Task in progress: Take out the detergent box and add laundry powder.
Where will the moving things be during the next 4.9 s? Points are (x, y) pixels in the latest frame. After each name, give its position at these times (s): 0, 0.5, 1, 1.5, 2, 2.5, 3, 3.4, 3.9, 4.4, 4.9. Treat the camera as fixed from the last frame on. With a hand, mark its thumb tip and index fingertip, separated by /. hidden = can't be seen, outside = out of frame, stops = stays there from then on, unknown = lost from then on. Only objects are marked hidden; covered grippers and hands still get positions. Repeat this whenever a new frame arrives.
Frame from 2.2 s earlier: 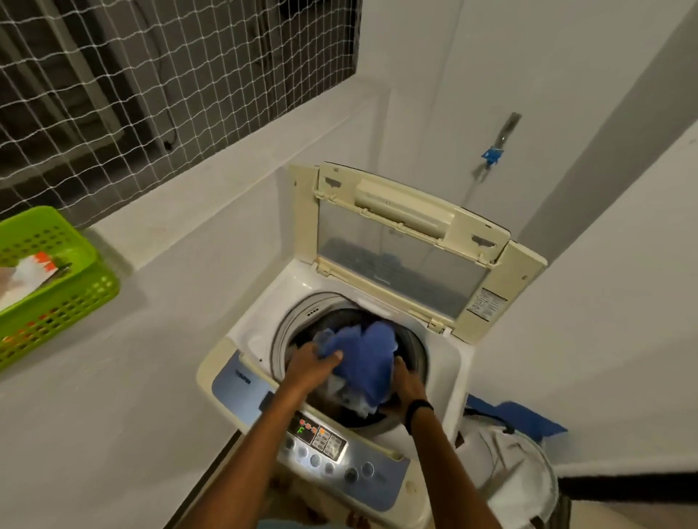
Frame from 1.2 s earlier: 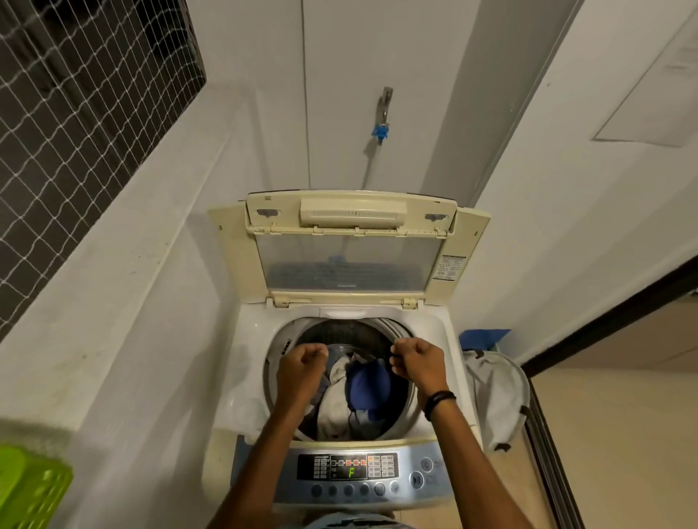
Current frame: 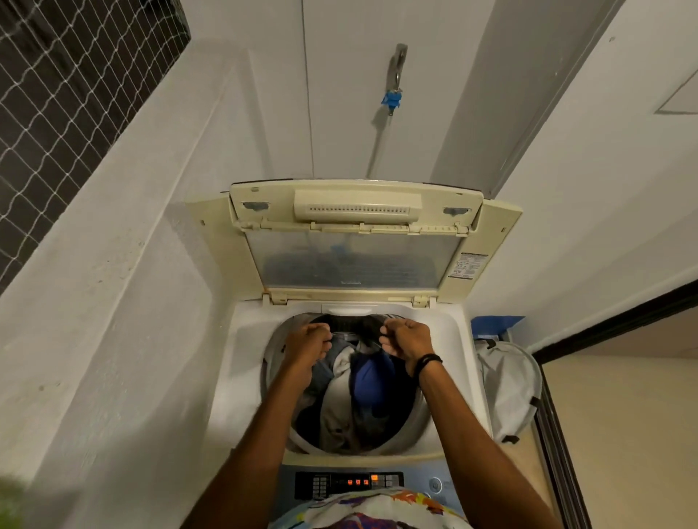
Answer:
white detergent drawer: (350, 310) (348, 308) (348, 309) (349, 316) (345, 323) stops
metal spoon: outside outside outside outside outside outside outside outside outside outside (12, 475)
left hand: (327, 329)/(330, 327) (332, 301)/(338, 311) (333, 303)/(341, 306) (339, 328)/(341, 332) (289, 407)/(288, 409) outside outside outside outside outside outside
right hand: (388, 325)/(383, 326) (368, 307)/(361, 308) (365, 305)/(358, 310) (364, 330)/(363, 332) (354, 389)/(350, 391) (23, 501)/(9, 502) outside outside outside outside (106, 431)/(70, 444)

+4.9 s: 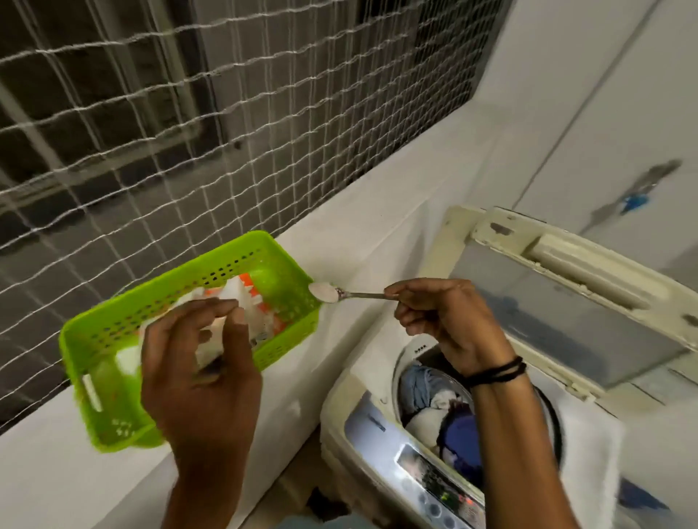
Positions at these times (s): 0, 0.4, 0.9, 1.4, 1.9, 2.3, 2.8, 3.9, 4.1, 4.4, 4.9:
metal spoon: (351, 294) (510, 349) (517, 369) (525, 370) (488, 317) (309, 278) (224, 306) (251, 290) (275, 288) (364, 276) (514, 341)
white and orange laundry powder bag: (224, 316) (224, 316) (224, 316) (224, 316) (224, 316) (224, 316) (216, 330) (224, 325) (235, 321) (254, 310) (254, 310)
left hand: (232, 316)/(231, 312) (435, 341)/(437, 341) (467, 357)/(468, 365) (466, 354)/(470, 359) (439, 316)/(442, 313) (206, 307)/(204, 291) (160, 322)/(149, 322) (168, 312)/(159, 308) (190, 300)/(188, 293) (279, 277)/(280, 270) (441, 295)/(444, 287)
right hand: (408, 302)/(391, 296) (542, 371)/(532, 361) (531, 385)/(523, 371) (544, 390)/(536, 380) (510, 331)/(507, 320) (353, 273)/(339, 268) (243, 295)/(241, 302) (297, 273)/(287, 275) (325, 273)/(314, 274) (415, 278)/(404, 273) (542, 361)/(537, 358)

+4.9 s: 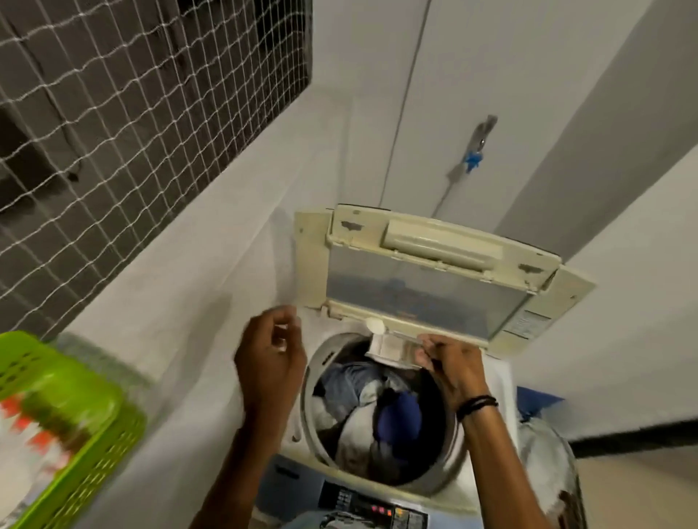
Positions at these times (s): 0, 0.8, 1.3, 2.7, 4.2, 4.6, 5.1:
metal spoon: (397, 334) (414, 353) (408, 350) outside (103, 392) (325, 336) (415, 348)
white and orange laundry powder bag: (24, 458) (24, 458) (24, 458) outside outside stops
left hand: (299, 325)/(300, 315) (377, 376)/(369, 349) (358, 363)/(350, 338) outside outside (218, 354)/(221, 339) (371, 356)/(372, 341)
right hand: (423, 347)/(418, 346) (430, 373)/(425, 357) (429, 366)/(423, 362) outside (185, 353)/(165, 359) (372, 343)/(362, 337) (430, 364)/(424, 364)

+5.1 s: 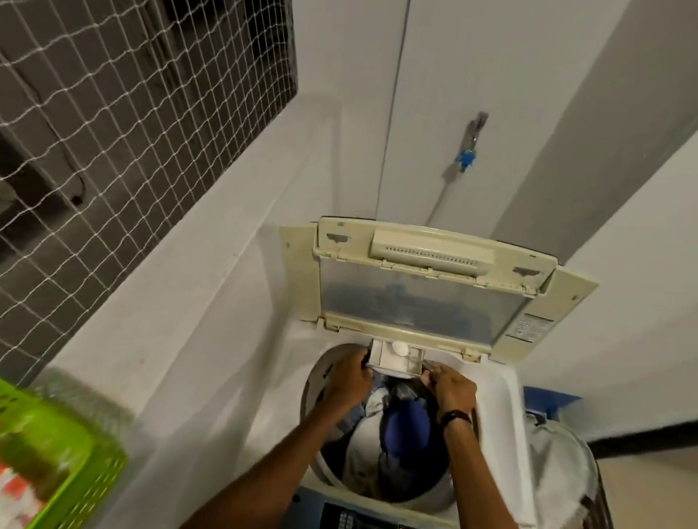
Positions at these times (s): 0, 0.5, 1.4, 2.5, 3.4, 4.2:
metal spoon: (414, 358) (419, 362) (256, 353) outside outside (234, 369)
white and orange laundry powder bag: (13, 496) (13, 496) (13, 496) (4, 509) (43, 482) outside
left hand: (368, 369)/(369, 353) (370, 386)/(368, 353) (25, 452)/(15, 421) outside outside (55, 439)/(45, 416)
right hand: (430, 373)/(425, 374) (433, 388)/(427, 376) (305, 363)/(294, 359) outside (16, 457)/outside (293, 351)/(273, 353)

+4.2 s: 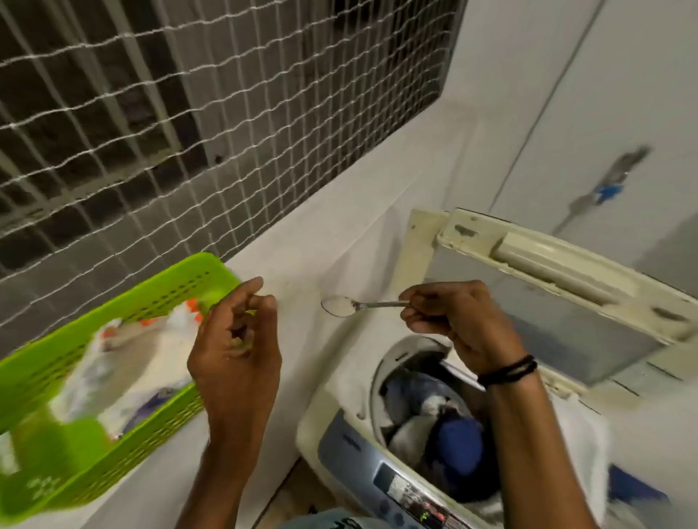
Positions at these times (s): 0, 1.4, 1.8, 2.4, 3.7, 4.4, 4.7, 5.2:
metal spoon: (369, 304) (495, 377) (491, 373) (477, 358) (198, 332) (189, 339) (184, 334) (256, 309)
white and orange laundry powder bag: (131, 371) (131, 371) (131, 371) (131, 371) (180, 350) (166, 356) (161, 356) (154, 359)
left hand: (263, 301)/(259, 284) (448, 364)/(450, 366) (448, 361)/(452, 369) (435, 342)/(437, 347) (69, 400)/(66, 389) (65, 394)/(67, 384) (73, 386)/(72, 378) (137, 349)/(136, 336)
right hand: (419, 306)/(405, 301) (507, 393)/(505, 381) (500, 399)/(494, 382) (501, 389)/(500, 379) (212, 296)/(218, 296) (225, 306)/(216, 316) (233, 306)/(219, 313) (309, 294)/(294, 296)

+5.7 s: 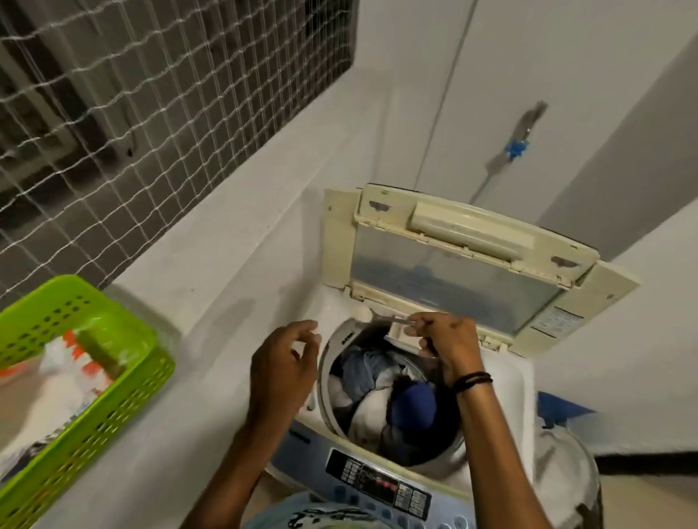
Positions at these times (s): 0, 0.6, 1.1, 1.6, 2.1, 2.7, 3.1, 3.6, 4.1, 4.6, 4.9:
metal spoon: (387, 319) (432, 334) (436, 335) (431, 342) (321, 301) (58, 371) (9, 404) (18, 405) (62, 368) (237, 306) (385, 296)
white and orange laundry powder bag: (46, 401) (46, 401) (46, 401) (46, 401) (46, 401) (48, 405) (55, 397) (66, 393) (80, 387) (20, 416) (20, 416)
left hand: (320, 338)/(322, 327) (390, 337)/(393, 347) (389, 340)/(391, 347) (382, 340)/(388, 343) (251, 304)/(254, 294) outside outside outside outside (99, 338)/(99, 327) (295, 308)/(297, 295)
right hand: (426, 334)/(414, 327) (444, 352)/(439, 339) (444, 354)/(443, 335) (452, 363)/(448, 354) (362, 319)/(351, 312) (89, 337)/(82, 346) (51, 367)/(36, 383) (62, 362)/(67, 371) (132, 332)/(118, 337) (302, 297)/(286, 295) (425, 304)/(413, 297)

